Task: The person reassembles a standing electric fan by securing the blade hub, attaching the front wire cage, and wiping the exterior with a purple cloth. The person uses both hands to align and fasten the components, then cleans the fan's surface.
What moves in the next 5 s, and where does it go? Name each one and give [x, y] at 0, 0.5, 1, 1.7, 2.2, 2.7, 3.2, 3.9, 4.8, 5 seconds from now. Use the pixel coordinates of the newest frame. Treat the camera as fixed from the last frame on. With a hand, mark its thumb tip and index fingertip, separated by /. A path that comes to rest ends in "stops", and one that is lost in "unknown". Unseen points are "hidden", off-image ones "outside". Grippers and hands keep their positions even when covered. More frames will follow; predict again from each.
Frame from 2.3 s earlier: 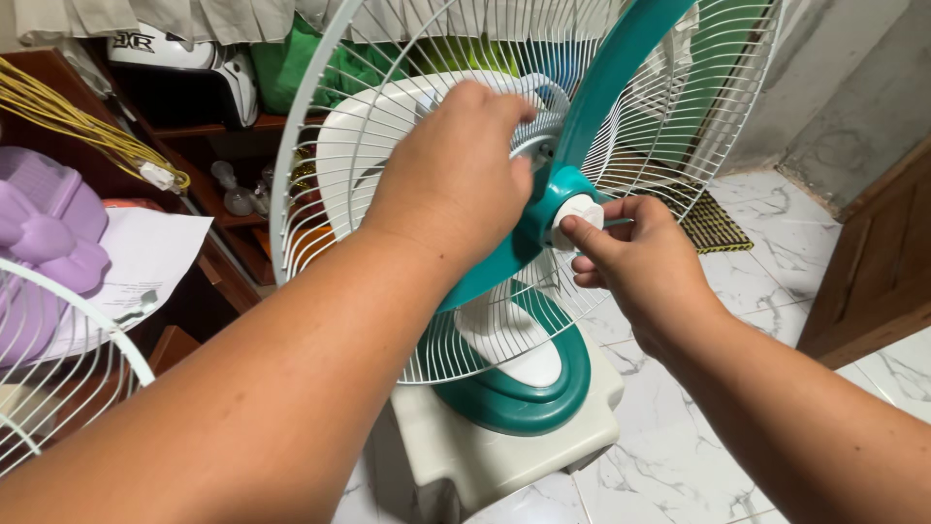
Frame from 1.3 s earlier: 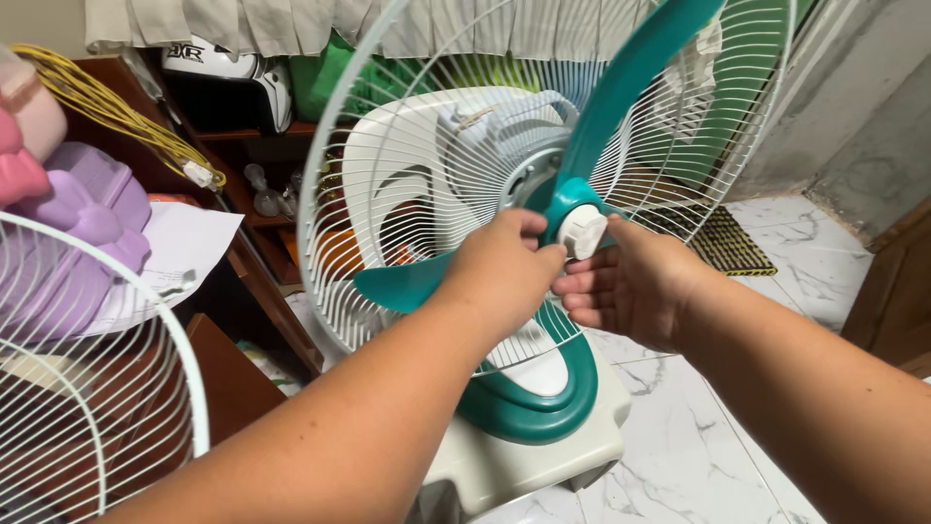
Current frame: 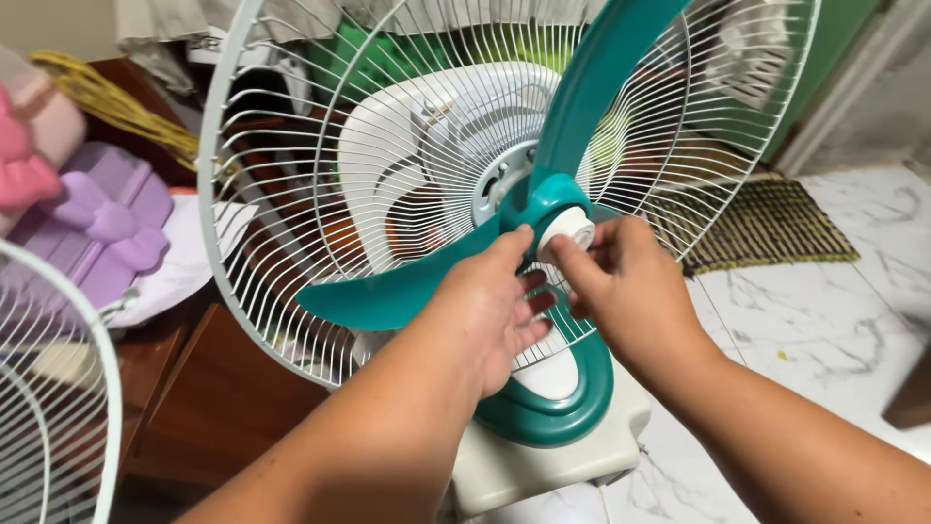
left hand: [524, 230]/[546, 251] [552, 226]/[562, 263] [538, 225]/[540, 263] [519, 216]/[516, 239] [516, 216]/[499, 243] [512, 219]/[496, 237] [513, 219]/[496, 241] [517, 220]/[496, 239] [516, 219]/[499, 231] [524, 221]/[508, 233]
right hand: [559, 245]/[589, 254] [577, 240]/[570, 301] [579, 228]/[583, 265] [604, 214]/[610, 218] [568, 259]/[604, 235] [580, 241]/[607, 228] [553, 232]/[570, 268] [565, 232]/[579, 277] [591, 210]/[582, 276] [612, 200]/[567, 291]

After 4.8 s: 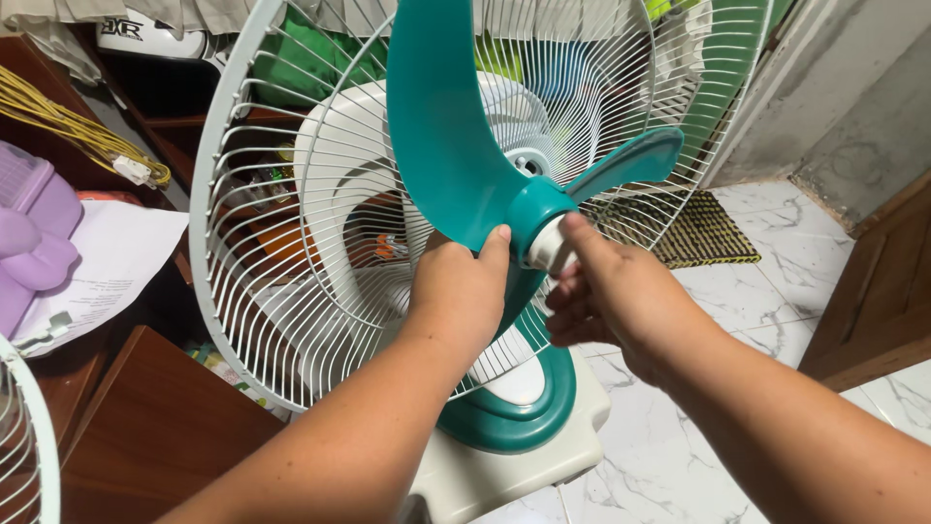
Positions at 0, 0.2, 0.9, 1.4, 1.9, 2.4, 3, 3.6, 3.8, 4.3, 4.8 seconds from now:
left hand: [502, 229]/[479, 242] [511, 231]/[490, 244] [543, 239]/[493, 239] [509, 228]/[478, 237] [542, 248]/[506, 248] [536, 238]/[494, 241] [543, 238]/[498, 241] [532, 244]/[501, 251] [532, 240]/[500, 261] [522, 232]/[495, 241] [503, 217]/[482, 258]
right hand: [574, 219]/[565, 282] [591, 209]/[552, 297] [536, 272]/[588, 230] [547, 272]/[594, 240] [595, 220]/[552, 290] [547, 262]/[580, 243] [585, 223]/[545, 277] [542, 262]/[588, 207] [552, 240]/[571, 230] [546, 246]/[565, 255] [531, 282]/[578, 225]

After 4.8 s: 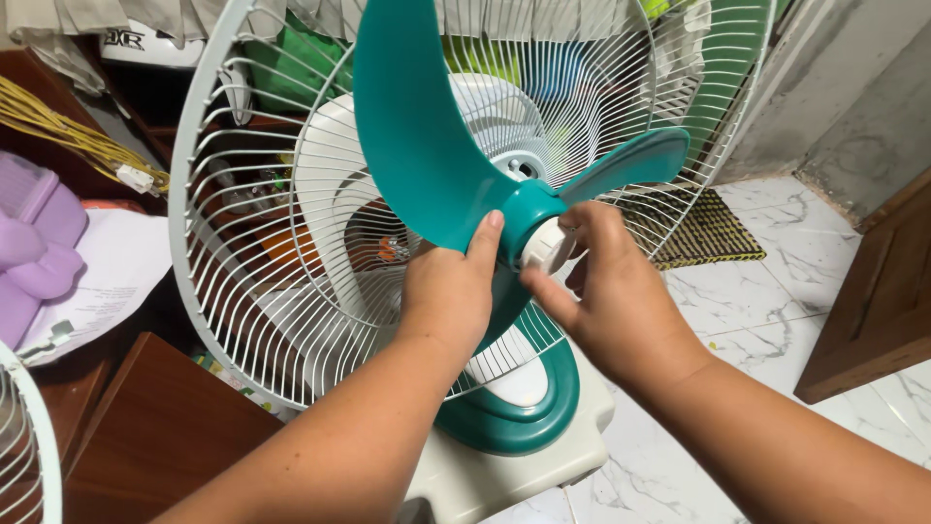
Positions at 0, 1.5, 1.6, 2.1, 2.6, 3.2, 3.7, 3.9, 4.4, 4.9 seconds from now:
teal three-blade fan propeller: [522, 207] [532, 201] [530, 199] [520, 197] [510, 189] [509, 193] [511, 197] stops
white blade locking cap: [548, 246] [572, 254] [570, 253] [555, 240] [537, 236] [547, 241] [540, 241] [541, 239] [538, 239] [544, 233]
left hand: [494, 215]/[475, 256] [498, 219]/[478, 239] [497, 222]/[478, 233] [489, 220]/[471, 224] [485, 224]/[464, 222] [483, 225]/[467, 226] stops
right hand: [524, 280]/[569, 221] [600, 233]/[573, 239] [599, 228]/[574, 237] [581, 216]/[569, 233] [555, 216]/[558, 225] [570, 221]/[581, 224] [558, 225]/[552, 213] [565, 221]/[557, 221] [554, 224]/[567, 219] [522, 241]/[560, 234]

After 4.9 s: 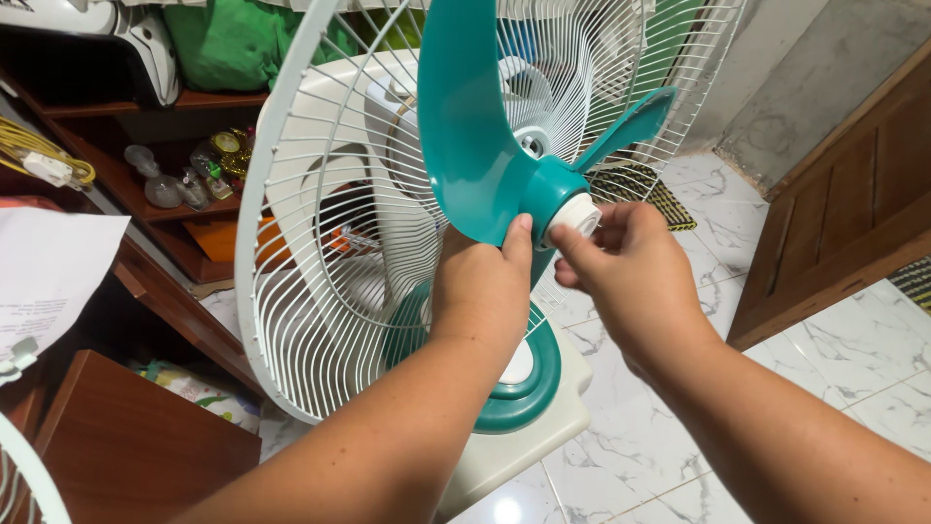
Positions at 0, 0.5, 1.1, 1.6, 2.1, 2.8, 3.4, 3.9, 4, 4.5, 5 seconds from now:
teal three-blade fan propeller: [544, 186] [545, 192] [541, 192] [540, 199] [536, 200] [529, 198] [530, 198] [533, 193] [532, 194] [530, 191] [522, 192]
white blade locking cap: [576, 220] [570, 227] [571, 225] [568, 234] [564, 233] [556, 236] [560, 232] [562, 228] [563, 229] [558, 223] [554, 226]
left hand: [524, 218]/[493, 222] [569, 252]/[525, 239] [570, 258]/[518, 238] [575, 241]/[508, 236] [560, 268]/[516, 254] [534, 229]/[522, 233] [561, 238]/[528, 248] [573, 243]/[536, 235] [573, 240]/[528, 234] [560, 240]/[542, 239] [552, 234]/[546, 252]
right hand: [558, 229]/[587, 220] [603, 196]/[558, 273] [564, 242]/[592, 211] [591, 205]/[586, 233] [570, 228]/[579, 227] [575, 216]/[570, 237] [588, 201]/[558, 252] [580, 219]/[547, 244] [588, 212]/[545, 252] [564, 214]/[570, 217] [548, 259]/[582, 205]

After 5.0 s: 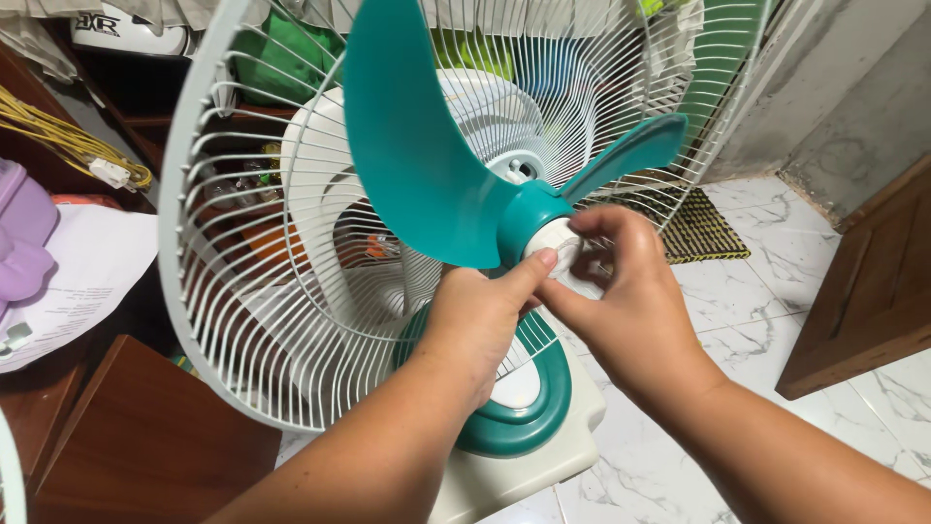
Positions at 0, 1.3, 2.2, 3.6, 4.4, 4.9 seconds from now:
left hand: [549, 256]/[547, 273] [532, 252]/[542, 250] [527, 247]/[540, 254] [521, 244]/[530, 243] [516, 243]/[527, 244] [512, 241]/[528, 244]
right hand: [545, 281]/[585, 228] [541, 283]/[575, 236] [580, 242]/[582, 224] [561, 248]/[560, 267] [547, 253]/[560, 262] [573, 239]/[565, 264]

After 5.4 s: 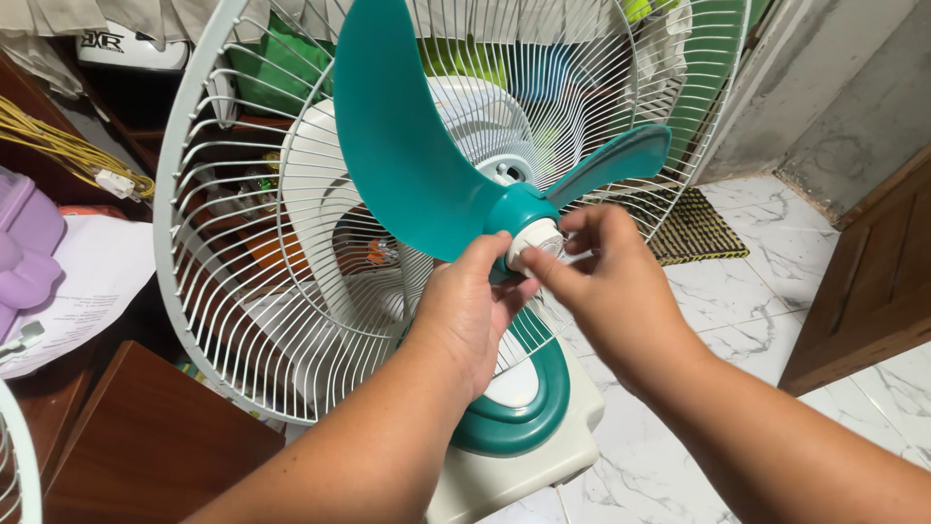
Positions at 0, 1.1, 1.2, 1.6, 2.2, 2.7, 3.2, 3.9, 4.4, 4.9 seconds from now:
right hand: [528, 259]/[566, 231] [525, 277]/[563, 236] [519, 276]/[554, 228] [525, 259]/[559, 245] [515, 266]/[553, 219] [534, 231]/[548, 247] [516, 274]/[559, 217] [532, 253]/[572, 228] [520, 279]/[556, 219] [520, 278]/[555, 227]

